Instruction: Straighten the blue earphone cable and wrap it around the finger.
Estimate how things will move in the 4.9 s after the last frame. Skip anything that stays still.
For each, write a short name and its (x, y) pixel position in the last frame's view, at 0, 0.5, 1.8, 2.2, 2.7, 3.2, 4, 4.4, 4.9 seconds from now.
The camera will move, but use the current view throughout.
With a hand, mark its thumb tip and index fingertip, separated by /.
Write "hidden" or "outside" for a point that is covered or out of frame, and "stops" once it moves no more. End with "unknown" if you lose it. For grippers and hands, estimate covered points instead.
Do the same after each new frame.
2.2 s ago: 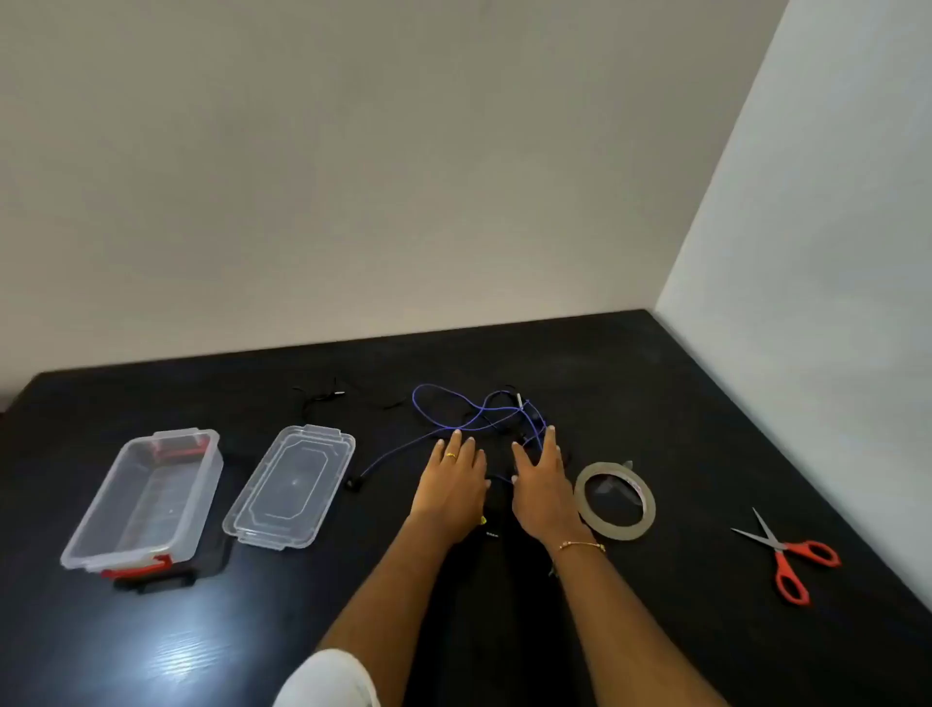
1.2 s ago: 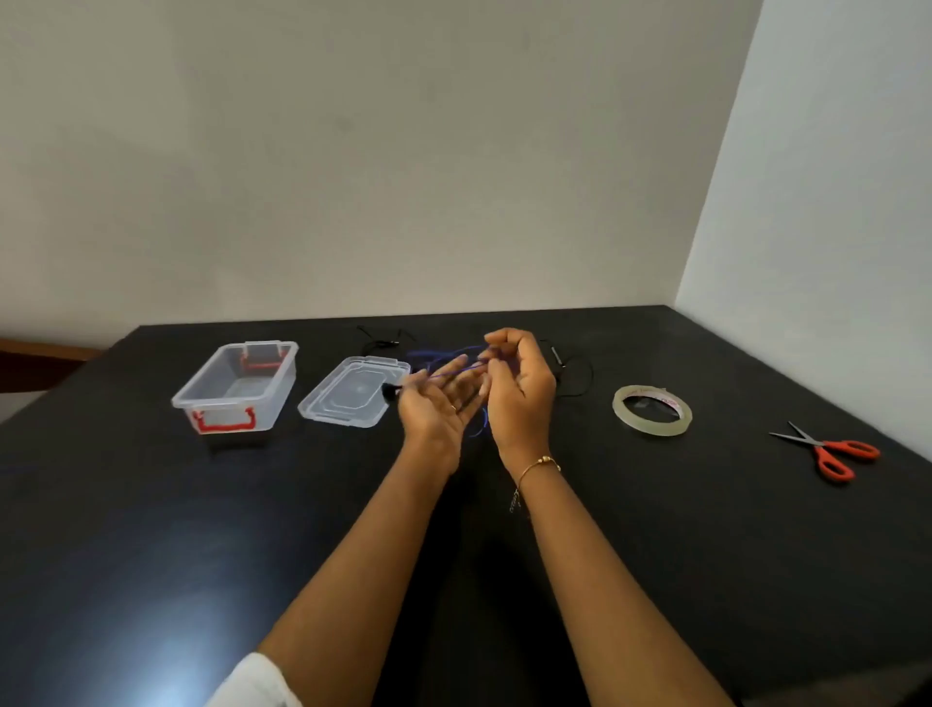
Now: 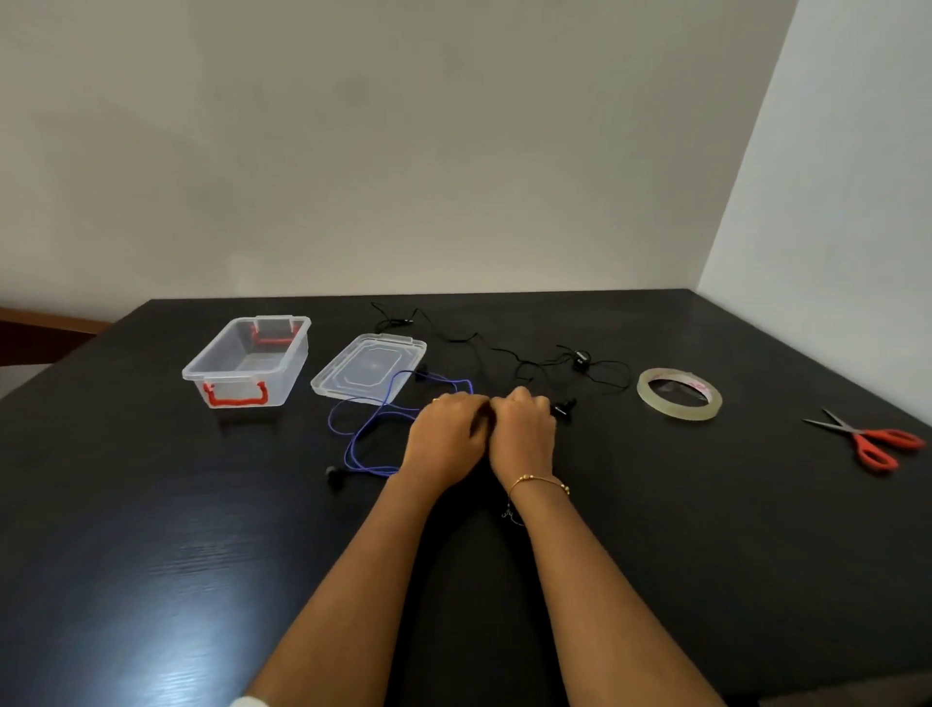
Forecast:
blue earphones: (393, 411) (383, 416) (373, 417) (435, 389) (458, 417) (455, 424) (454, 418) (459, 423) (421, 427)
left hand: (485, 407)/(487, 405) (484, 426)/(505, 397) (448, 351)/(460, 349) (403, 329)/(409, 301) (393, 375)/(381, 381) (407, 380)/(370, 413) (295, 416)/(266, 419) (449, 388)/(435, 351) (399, 407)/(389, 428)
right hand: (499, 403)/(491, 403) (545, 417)/(542, 388) (506, 368)/(511, 354) (407, 411)/(400, 425) (520, 354)/(502, 366) (516, 363)/(518, 378) (519, 383)/(501, 374) (483, 377)/(484, 381) (417, 422)/(399, 422)

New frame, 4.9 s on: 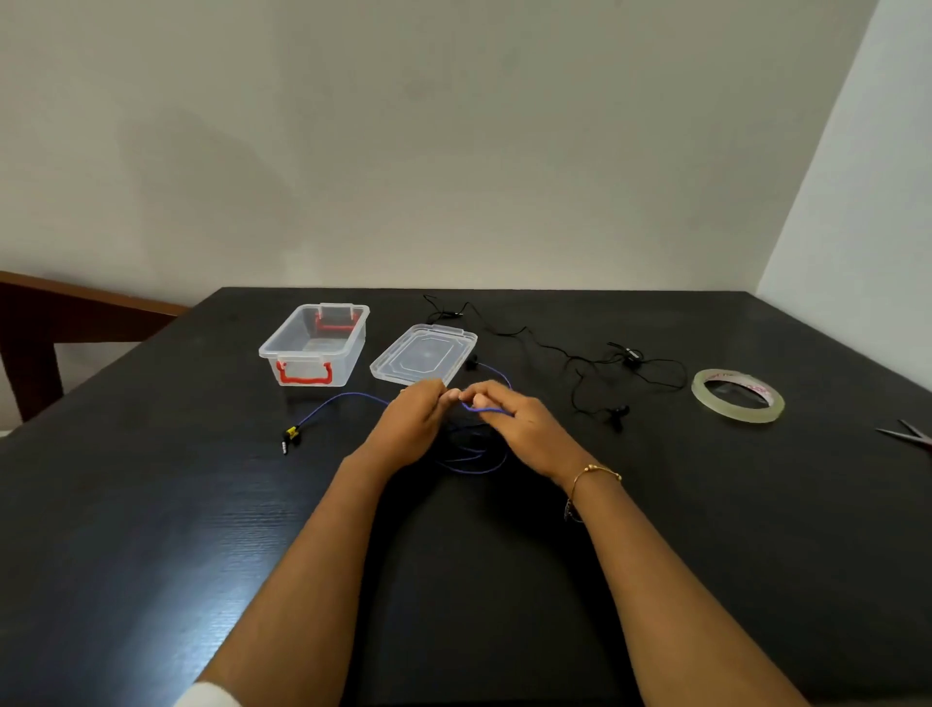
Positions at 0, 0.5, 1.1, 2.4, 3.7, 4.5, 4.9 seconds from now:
blue earphones: (473, 413) (513, 414) (470, 421) (483, 434) (507, 380) (437, 400) (494, 366)
left hand: (454, 392)/(443, 412) (444, 389)/(429, 406) (449, 367)/(463, 382) (382, 446)/(359, 394) (436, 360)/(427, 371) (533, 393)/(529, 373) (427, 355)/(424, 364)
right hand: (473, 405)/(455, 404) (583, 405)/(597, 404) (461, 416)/(459, 405) (534, 413)/(538, 395) (568, 370)/(577, 393) (538, 380)/(540, 388) (561, 382)/(560, 386)

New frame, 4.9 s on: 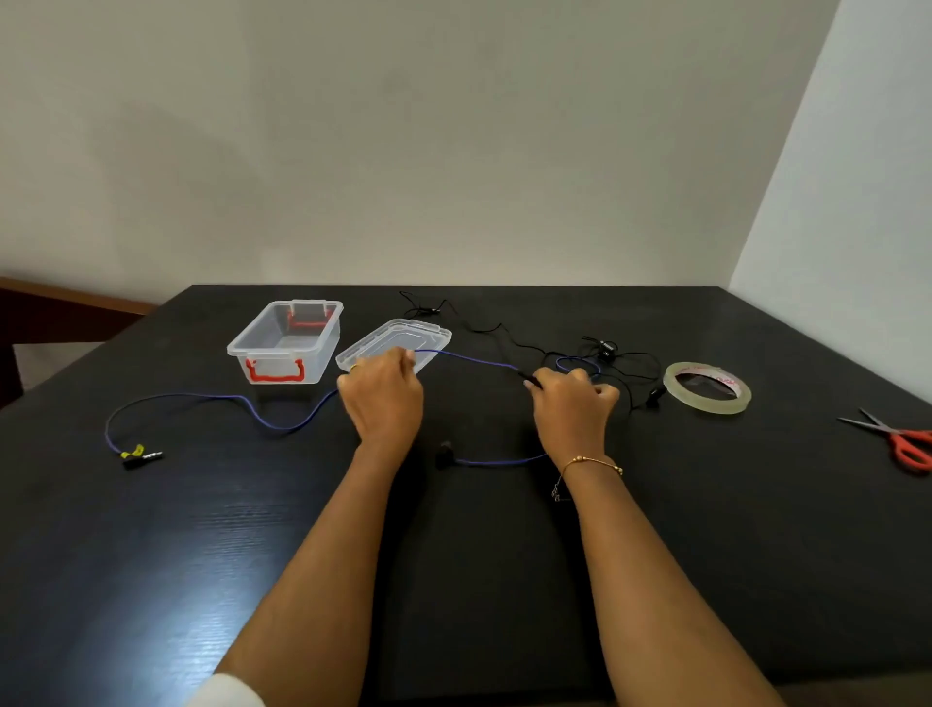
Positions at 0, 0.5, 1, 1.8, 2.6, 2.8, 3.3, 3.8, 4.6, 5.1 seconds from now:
blue earphones: (469, 359) (456, 405) (418, 386) (454, 368) (420, 367) (424, 368) (419, 370) (422, 374) stops
left hand: (401, 348)/(398, 358) (371, 377)/(361, 351) (516, 412)/(509, 406) (505, 373)/(508, 372) (391, 352)/(356, 383) (392, 354)/(357, 388) (396, 360)/(356, 392) (399, 360)/(358, 392) stops
right hand: (536, 374)/(535, 378) (584, 365)/(584, 371) (566, 354)/(556, 363) (571, 340)/(542, 344) (548, 397)/(560, 397) (562, 411)/(569, 401) (578, 401)/(594, 401) (554, 448)/(564, 447) (572, 443)/(573, 440) (574, 431)/(571, 419)

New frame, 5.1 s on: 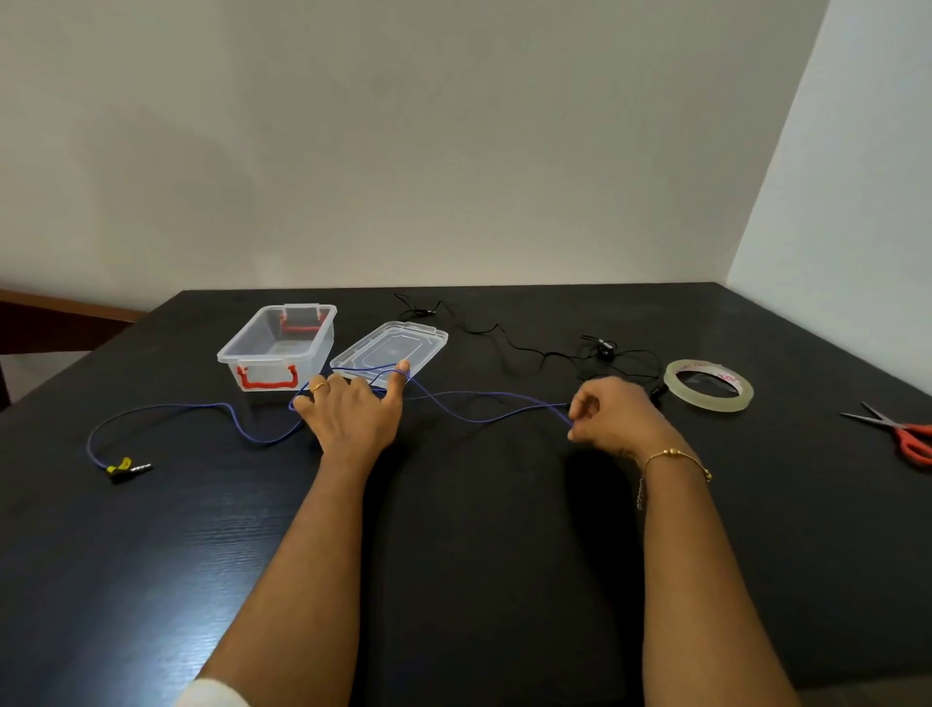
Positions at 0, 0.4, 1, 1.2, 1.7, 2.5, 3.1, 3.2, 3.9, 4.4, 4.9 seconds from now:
blue earphones: (418, 385) (416, 383) (430, 386) (453, 353) (477, 384) (472, 364) (494, 346) (485, 354) (590, 408) (551, 385) (598, 398)
left hand: (399, 368)/(353, 401) (398, 365)/(354, 400) (413, 371)/(380, 382) (431, 375)/(426, 356) (457, 389)/(476, 352) (468, 345)/(458, 367) (436, 350)/(415, 374) (461, 344)/(440, 368) (465, 343)/(437, 374) (471, 381)/(443, 395) (393, 305)/(397, 320)
right hand: (572, 435)/(569, 423) (597, 393)/(584, 378) (596, 389)/(587, 389) (594, 376)/(591, 377) (504, 372)/(485, 368) (492, 351)/(479, 322) (566, 368)/(571, 329) (507, 367)/(502, 313) (511, 370)/(504, 316) (597, 342)/(580, 345) (543, 371)/(525, 366)

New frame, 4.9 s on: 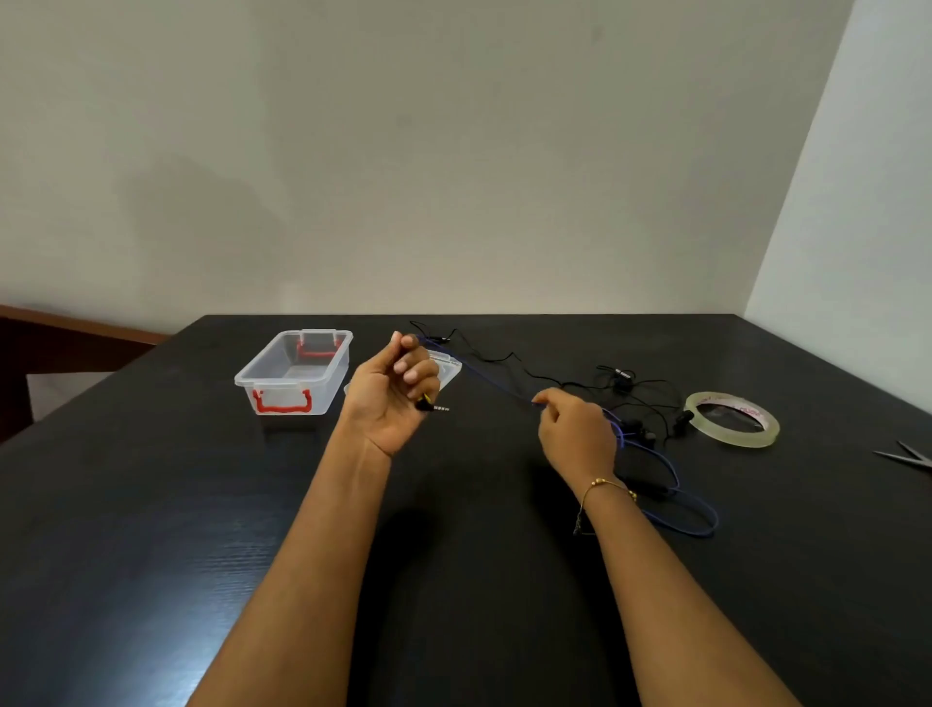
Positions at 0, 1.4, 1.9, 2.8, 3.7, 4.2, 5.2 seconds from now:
blue earphones: (615, 430) (618, 442) (605, 443) (502, 386) (431, 407) (495, 401) (466, 391)
left hand: (407, 332)/(411, 346) (507, 394)/(530, 423) (449, 338)/(458, 340) (493, 382)/(510, 410) (391, 338)/(412, 327) (485, 382)/(488, 414) (465, 370)/(482, 391)
right hand: (558, 401)/(539, 395) (538, 361)/(517, 356) (496, 389)/(488, 401) (512, 370)/(506, 365) (468, 430)/(437, 417) (501, 395)/(483, 394) (482, 394)/(471, 389)

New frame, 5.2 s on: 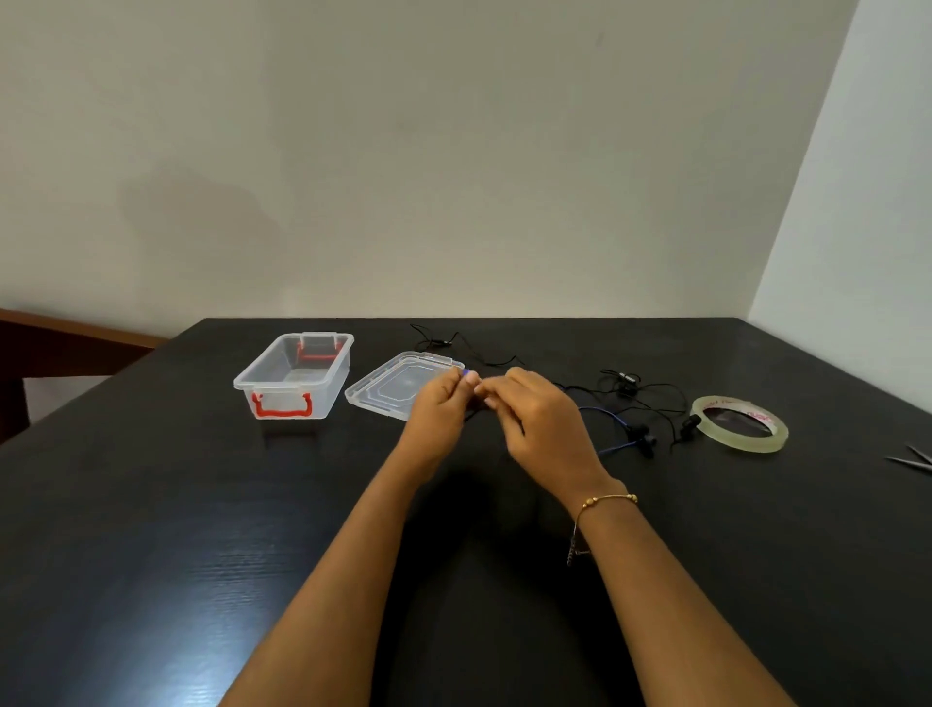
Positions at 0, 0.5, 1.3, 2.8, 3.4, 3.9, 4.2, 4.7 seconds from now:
blue earphones: (473, 394) (496, 400) (467, 376) (476, 381) (499, 408) (501, 411) (494, 406) (522, 405)
left hand: (473, 372)/(489, 393) (493, 379)/(491, 403) (468, 368)/(479, 388) (481, 375)/(493, 398) (505, 387)/(500, 412) (481, 361)/(486, 385) (489, 359)/(491, 389) (508, 364)/(529, 386)
right hand: (490, 396)/(479, 391) (512, 381)/(503, 383) (497, 402)/(468, 391) (496, 397)/(495, 407) (523, 394)/(508, 387) (496, 388)/(479, 408) (492, 391)/(476, 406) (534, 391)/(522, 415)

